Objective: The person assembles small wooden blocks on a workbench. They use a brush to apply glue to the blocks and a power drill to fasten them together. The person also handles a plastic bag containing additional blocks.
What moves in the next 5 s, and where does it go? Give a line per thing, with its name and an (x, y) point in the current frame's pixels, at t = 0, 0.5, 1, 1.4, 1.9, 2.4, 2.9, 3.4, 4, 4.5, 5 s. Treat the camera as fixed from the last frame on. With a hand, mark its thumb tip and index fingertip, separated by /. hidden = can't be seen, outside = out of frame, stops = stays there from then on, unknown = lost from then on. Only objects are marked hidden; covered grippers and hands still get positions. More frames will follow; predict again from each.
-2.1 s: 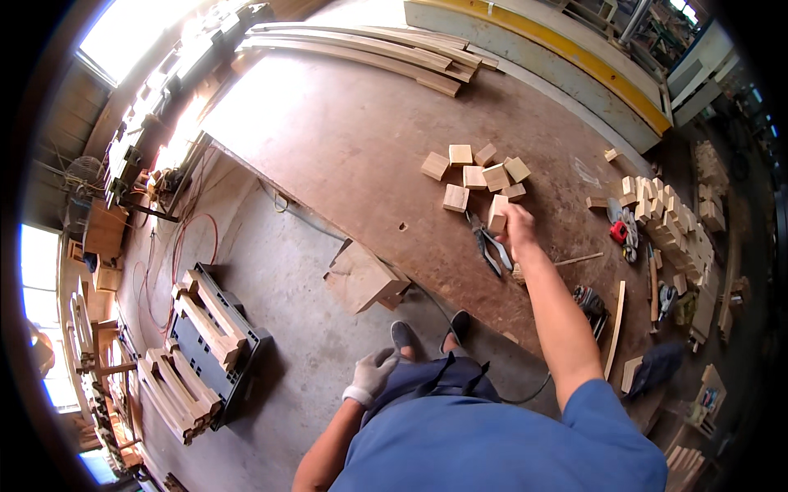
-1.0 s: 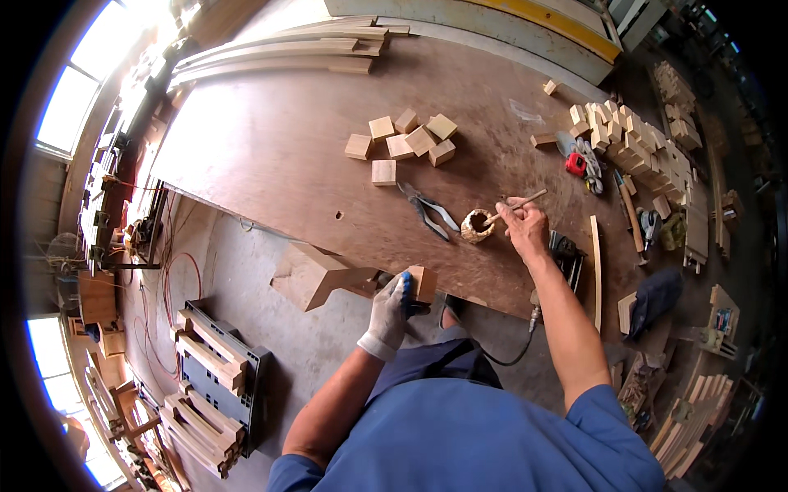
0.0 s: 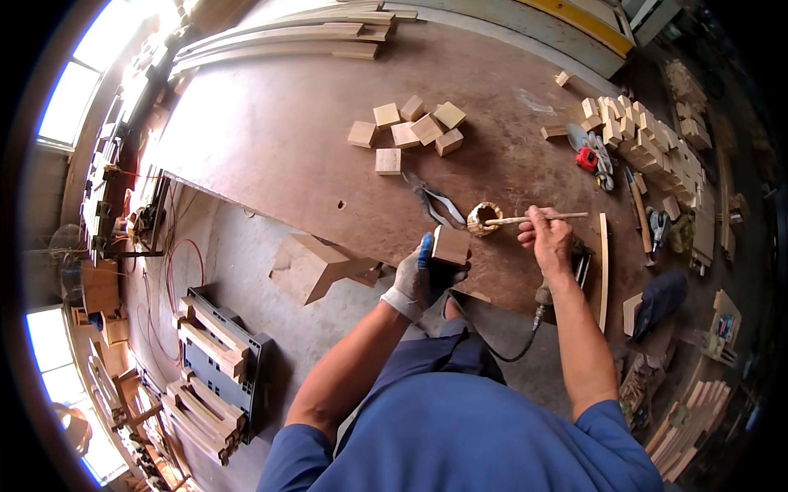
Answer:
small wooden block: (451, 246) (454, 240) (465, 236) (465, 236) (456, 237) (453, 235) (452, 232) (452, 233) stops
long wooden glue brush: (536, 218) (541, 221) (538, 237) (526, 237) (526, 236) (528, 245) (530, 253) (514, 254) (513, 263) (517, 266) (519, 255)
left hand: (427, 234)/(457, 238) (430, 228)/(460, 232) (440, 224)/(466, 226) (440, 223)/(470, 229) (431, 224)/(459, 225) stops
right hand: (539, 206)/(530, 215) (556, 210)/(544, 217) (566, 225)/(551, 231) (550, 225)/(538, 231) (553, 225)/(540, 230) (551, 240)/(538, 240) (548, 248)/(535, 249) (528, 247)/(516, 248) (528, 250)/(517, 254) (529, 255)/(518, 258) (533, 247)/(521, 246)

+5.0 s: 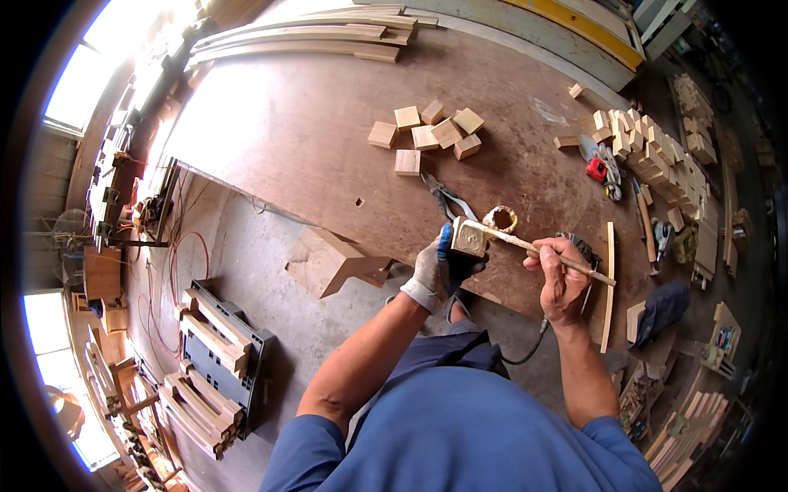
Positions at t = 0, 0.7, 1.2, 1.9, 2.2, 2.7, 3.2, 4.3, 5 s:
small wooden block: (470, 239) (465, 240) (463, 237) (462, 233) (461, 233) (459, 232) (418, 265) (312, 266) (320, 264)
long wooden glue brush: (539, 251) (539, 250) (548, 254) (539, 268) (527, 267) (538, 265) (536, 211) stops
left hand: (444, 225)/(472, 227) (440, 227)/(469, 229) (439, 224)/(468, 225) (437, 221)/(463, 222) (436, 222)/(461, 222) (434, 222)/(459, 222) (382, 259)/(415, 251) (331, 282)/(307, 250) (334, 277)/(311, 244)
right hand: (548, 247)/(536, 247) (549, 243)/(536, 244) (557, 250)/(544, 251) (542, 263)/(533, 263) (534, 263)/(524, 259) (549, 258)/(538, 256) (530, 205)/(528, 210) (331, 303)/(363, 245) (329, 305)/(356, 250)

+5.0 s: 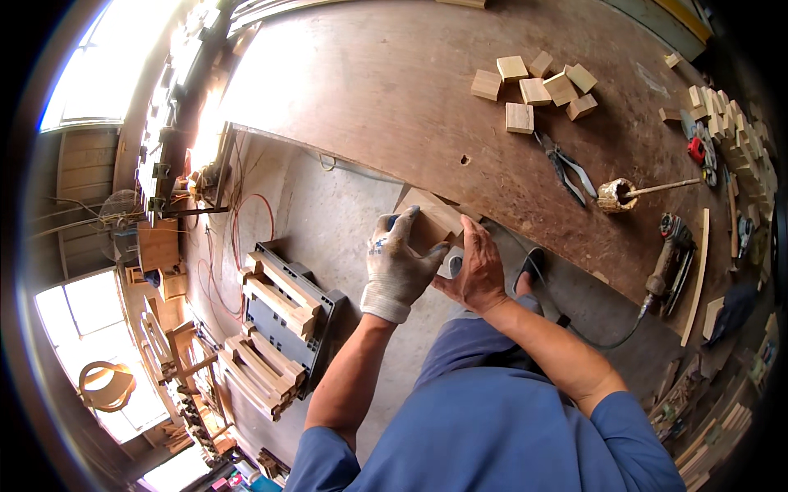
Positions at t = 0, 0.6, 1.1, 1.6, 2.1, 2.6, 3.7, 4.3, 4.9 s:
gray pneumatic nail gun: (670, 261) (670, 261) (670, 261) (670, 261) (670, 261) (670, 261) (671, 248) (623, 267) (507, 276)
right hand: (430, 277)/(466, 216) (430, 277)/(466, 216) (428, 277)/(466, 216) (426, 275)/(466, 216) (426, 275)/(466, 216) (427, 276)/(467, 216) (653, 259)/(681, 249) (608, 305)/(613, 283) (507, 310)/(509, 293)

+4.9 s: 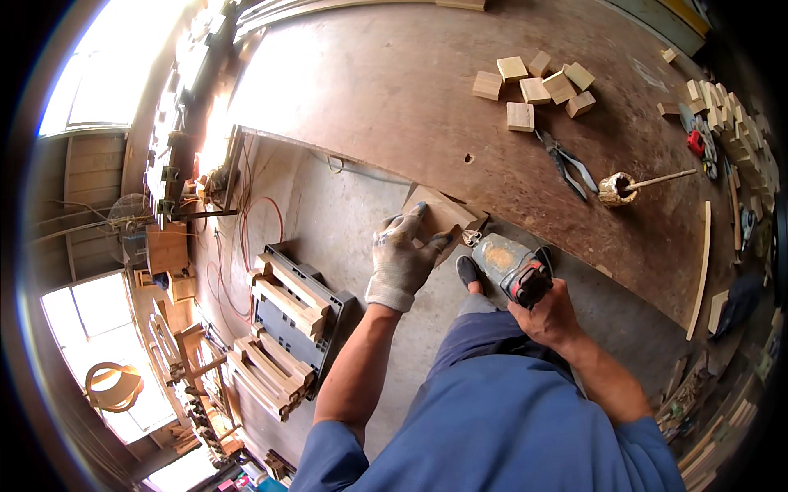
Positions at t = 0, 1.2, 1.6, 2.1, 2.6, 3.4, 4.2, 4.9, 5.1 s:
gray pneumatic nail gun: (510, 267) (499, 263) (510, 276) (496, 292) (479, 284) (478, 283) (608, 278) (657, 250) (655, 251)
left hand: (443, 239)/(422, 207) (445, 239)/(422, 207) (443, 238)/(421, 207) (416, 229)/(414, 215) (418, 229)/(417, 216) (420, 228)/(417, 217) (448, 247)/(418, 207) stops
right hand: (511, 302)/(513, 286) (503, 300)/(504, 277) (513, 309)/(513, 291) (508, 316)/(512, 304) (496, 311)/(498, 292) (498, 306)/(497, 286) (605, 302)/(611, 293) (650, 271)/(657, 274) (650, 272)/(657, 265)

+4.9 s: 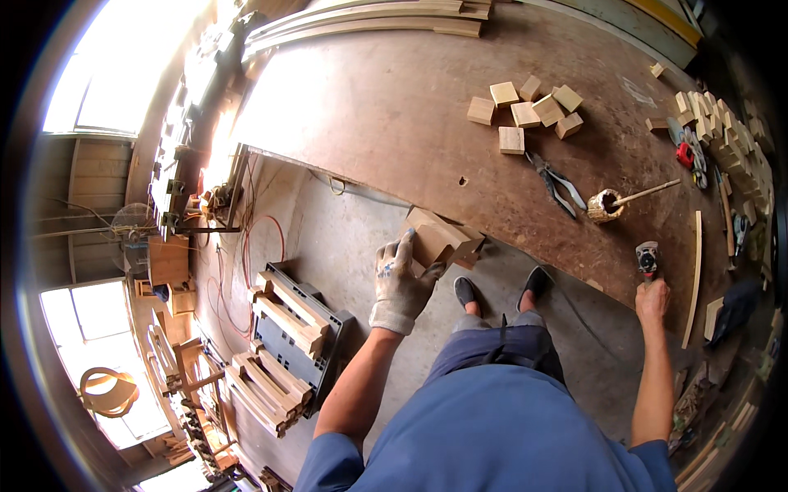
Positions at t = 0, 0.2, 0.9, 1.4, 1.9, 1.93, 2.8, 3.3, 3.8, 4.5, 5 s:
small wooden block: (428, 245) (431, 243) (407, 248) (413, 245) stops
gray pneumatic nail gun: (648, 262) (645, 263) (650, 259) (584, 276) (481, 285) (479, 286) (440, 283) (434, 283) (447, 289) (435, 295) (431, 295)
long shaped wooden leg: (451, 237) (454, 236) (433, 242) (434, 255) (430, 250) stops
left hand: (440, 268)/(412, 232) (441, 265)/(415, 227) (412, 271)/(394, 223) (401, 268)/(423, 227) (412, 253)/(397, 226) (412, 254)/(399, 226) stops
right hand: (643, 284)/(651, 286) (644, 285)/(650, 277) (646, 281)/(652, 285) (586, 300)/(591, 299) (502, 313)/(504, 300) (501, 312)/(502, 299) (475, 303)/(482, 297) (472, 303)/(477, 293) (480, 311)/(488, 305) (472, 317)/(481, 314) (472, 316)/(475, 310)

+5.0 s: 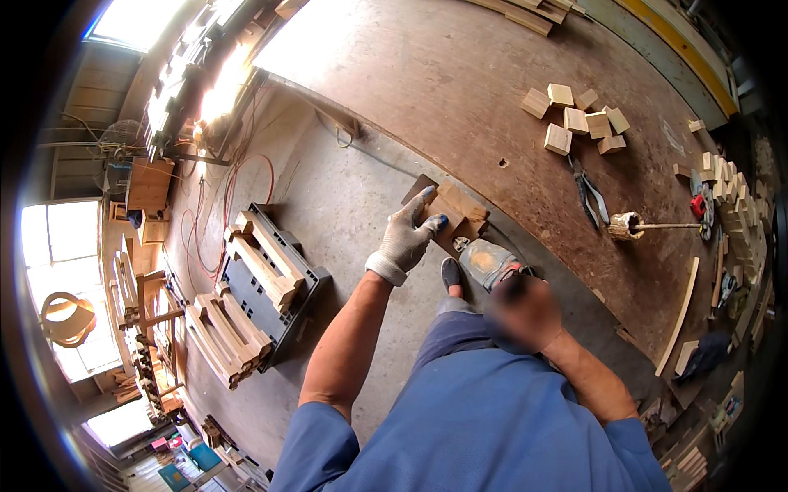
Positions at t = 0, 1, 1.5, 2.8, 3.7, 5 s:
small wooden block: (445, 218) (441, 219) (440, 221) (337, 164) hidden hidden
gray pneumatic nail gun: (492, 266) (673, 282) (661, 298) stops
long shaped wooden leg: (462, 219) (464, 218) (461, 220) (402, 207) (489, 268) (455, 200)
left hand: (444, 220)/(436, 192) (462, 252)/(421, 193) (453, 247)/(426, 201) (475, 258)/(450, 244) (461, 253)/(482, 248) (443, 204)/(431, 194)
right hand: (496, 298)/(501, 292) (655, 304)/(672, 294) (503, 286)/(538, 225) (378, 254)/(401, 119) (489, 299)/(506, 240) (525, 241)/(525, 213)

